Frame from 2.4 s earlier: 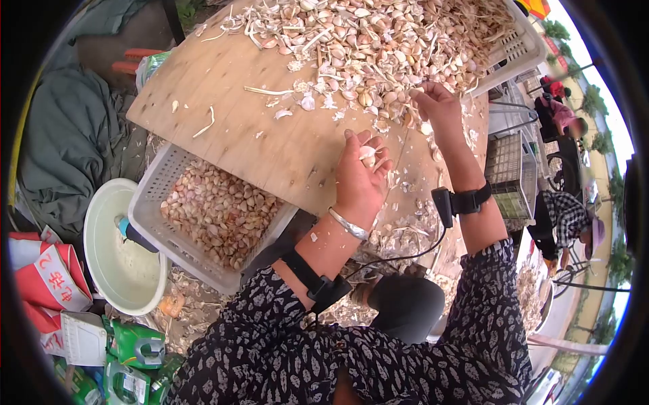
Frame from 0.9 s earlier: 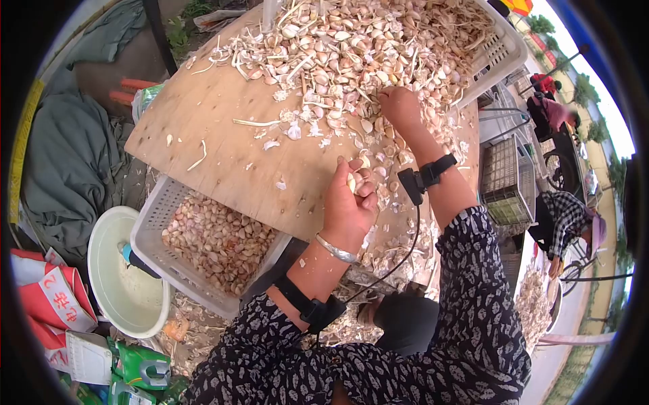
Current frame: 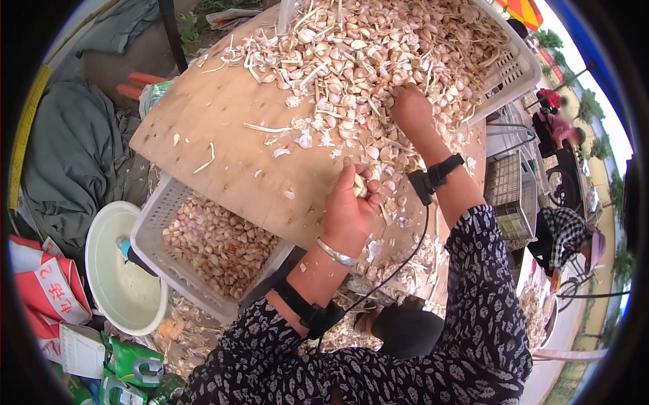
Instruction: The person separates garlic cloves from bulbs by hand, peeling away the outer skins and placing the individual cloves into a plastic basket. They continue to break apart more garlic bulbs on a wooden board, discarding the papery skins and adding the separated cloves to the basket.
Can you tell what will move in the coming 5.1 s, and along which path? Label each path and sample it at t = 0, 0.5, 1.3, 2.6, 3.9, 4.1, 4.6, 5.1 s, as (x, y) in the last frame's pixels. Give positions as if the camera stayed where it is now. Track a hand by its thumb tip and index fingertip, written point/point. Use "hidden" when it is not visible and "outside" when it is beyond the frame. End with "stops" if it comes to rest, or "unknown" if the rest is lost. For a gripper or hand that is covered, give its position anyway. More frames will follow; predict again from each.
handful of garlic cloves: (359, 185) (394, 192) (394, 231) (389, 203) hidden hidden hidden hidden
garlic clove: hidden hidden hidden hidden hidden hidden (384, 161) (417, 209)
left hand: (348, 162)/(356, 168) (411, 187)/(407, 185) (404, 204)/(407, 208) (357, 181)/(397, 178) (357, 158)/(357, 153) (373, 165)/(362, 157) (388, 173)/(385, 160) (427, 219)/(426, 201)
right hand: (398, 97)/(399, 92) (410, 195)/(415, 196) (403, 98)/(411, 102) (432, 199)/(424, 193) (399, 189)/(396, 184) (394, 185)/(394, 176) outside (505, 274)/(498, 260)

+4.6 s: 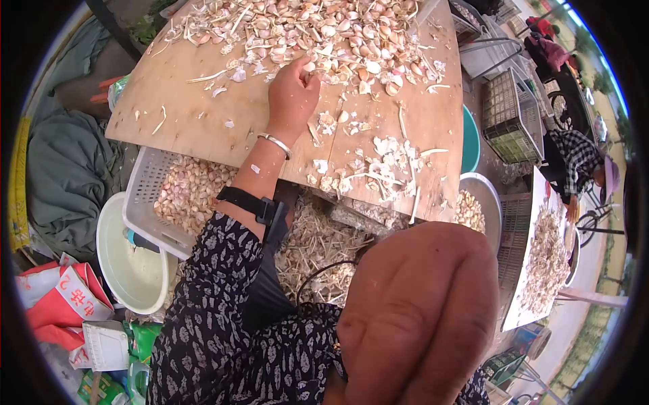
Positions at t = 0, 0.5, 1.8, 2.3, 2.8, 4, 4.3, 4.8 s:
handful of garlic cloves: hidden (446, 117) (410, 124) hidden hidden (443, 138) stops
garlic clove: (309, 67) (329, 89) hidden hidden hidden hidden hidden hidden
garlic clove: hidden hidden hidden hidden hidden (395, 94) (509, 208) (561, 292)
left hand: (316, 77)/(312, 66) (343, 96)/(341, 81) (227, 186)/(224, 163) (349, 69)/(350, 69) (408, 99)/(407, 94) (395, 95)/(398, 87) (502, 207)/(513, 181) (546, 263)/(552, 264)
right hand: (427, 394)/(405, 403) (454, 127)/(433, 107) (417, 120)/(404, 115) (434, 113)/(425, 110) (438, 113)/(430, 109) (453, 113)/(446, 113) (448, 114)/(440, 114) (455, 113)/(440, 112)

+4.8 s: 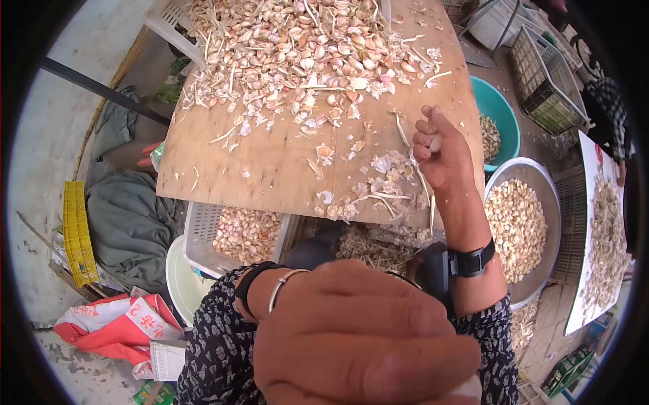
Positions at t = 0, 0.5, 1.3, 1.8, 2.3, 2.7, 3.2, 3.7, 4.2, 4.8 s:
handful of garlic cloves: (435, 144) (446, 134) (438, 138) (439, 135) (423, 135) (252, 186) hidden hidden hidden hidden
garlic clove: hidden hidden hidden hidden hidden hidden hidden (339, 103) (345, 102) (315, 107)
garlic clove with loose skin: hidden hidden hidden hidden hidden hidden hidden hidden (302, 93) (279, 172)
left hand: (459, 333)/(457, 342) (388, 88)/(392, 86) outside (406, 92)/(408, 78) (376, 94)/(377, 86) outside (136, 394)/(134, 388) (236, 147)/(237, 138) (306, 102)/(307, 94) (262, 190)/(271, 161)
right hand: (438, 106)/(423, 111) (452, 106)/(444, 112) (446, 111)/(434, 114) (463, 106)/(436, 105) (440, 105)/(421, 111) (258, 156)/(249, 165) (323, 96)/(324, 91) (344, 102)/(337, 99) (351, 109)/(338, 92) outside

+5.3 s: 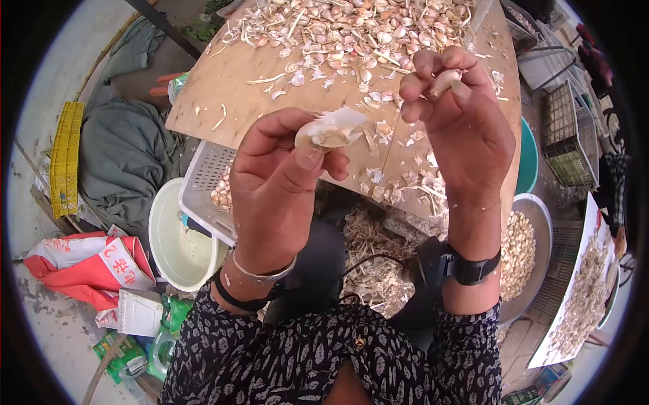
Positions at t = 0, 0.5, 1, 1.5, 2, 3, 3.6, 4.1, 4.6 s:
garlic clove with loose skin: (329, 133) (278, 173) (252, 195) hidden hidden hidden hidden hidden hidden
handful of garlic cloves: hidden hidden hidden hidden (410, 133) hidden (471, 143) (467, 145) (474, 148)
left hand: (302, 155)/(302, 111) outside (249, 192)/(243, 170) (329, 115)/(342, 116) (370, 79)/(372, 74) (553, 356)/(536, 346) (473, 143)/(473, 114) (427, 87)/(426, 77) (579, 323)/(556, 346)
right hand: (465, 88)/(443, 67) (392, 99)/(395, 94) (376, 118)/(375, 120) (399, 133)/(392, 130) (418, 103)/(397, 108) (453, 109)/(445, 113) (488, 115)/(463, 115) (474, 125)/(464, 126) (485, 123)/(469, 125)

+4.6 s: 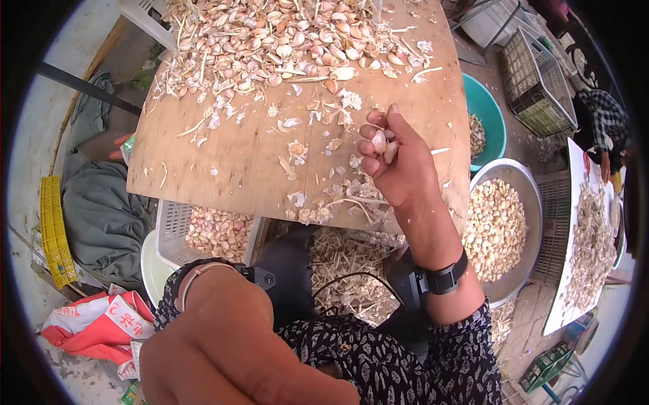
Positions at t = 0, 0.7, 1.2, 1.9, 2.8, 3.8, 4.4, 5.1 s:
handful of garlic cloves: (384, 145) (409, 141) (406, 144) (401, 145) (427, 131) (396, 137) (404, 133) hidden
garlic clove: hidden (345, 71) (340, 81) (297, 189) hidden hidden hidden hidden
left hand: outside (344, 76)/(349, 66) outside (210, 213)/(294, 157) (325, 95)/(330, 88) (333, 278)/(342, 223) (342, 103)/(341, 92) (152, 204)/(152, 194)
right hand: (391, 110)/(371, 121) (416, 106)/(406, 115) (410, 106)/(401, 115) (406, 105)/(394, 115) (438, 98)/(426, 105) (408, 101)/(389, 108) (416, 101)/(400, 105) (181, 198)/(186, 189)

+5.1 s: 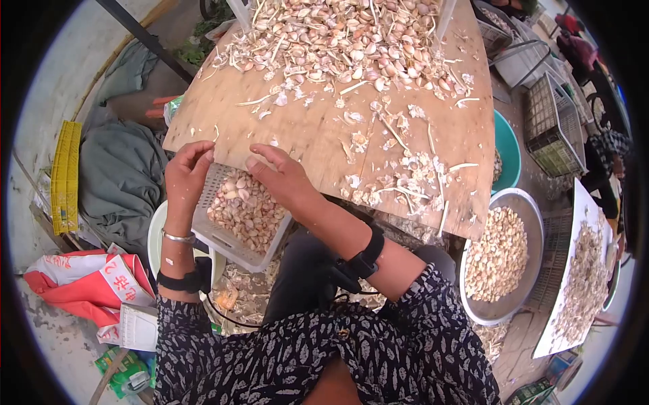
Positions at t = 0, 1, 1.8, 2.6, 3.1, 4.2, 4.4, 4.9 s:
handful of garlic cloves: hidden hidden hidden (292, 134) (292, 132) (288, 130) (290, 126) (285, 119)
left hand: (216, 152)/(217, 144) (429, 379)/(467, 369) (309, 113)/(310, 122) (280, 112)/(289, 115) (279, 110)/(288, 114) (276, 109)/(287, 109) (277, 105)/(289, 107) (259, 113)/(276, 98)
right hand: (263, 148)/(260, 145) (408, 95)/(405, 97) (133, 224)/(140, 228) (292, 74)/(299, 73) (238, 141)/(230, 129) (309, 75)/(310, 70) (324, 74)/(330, 83) (311, 82)/(311, 78)

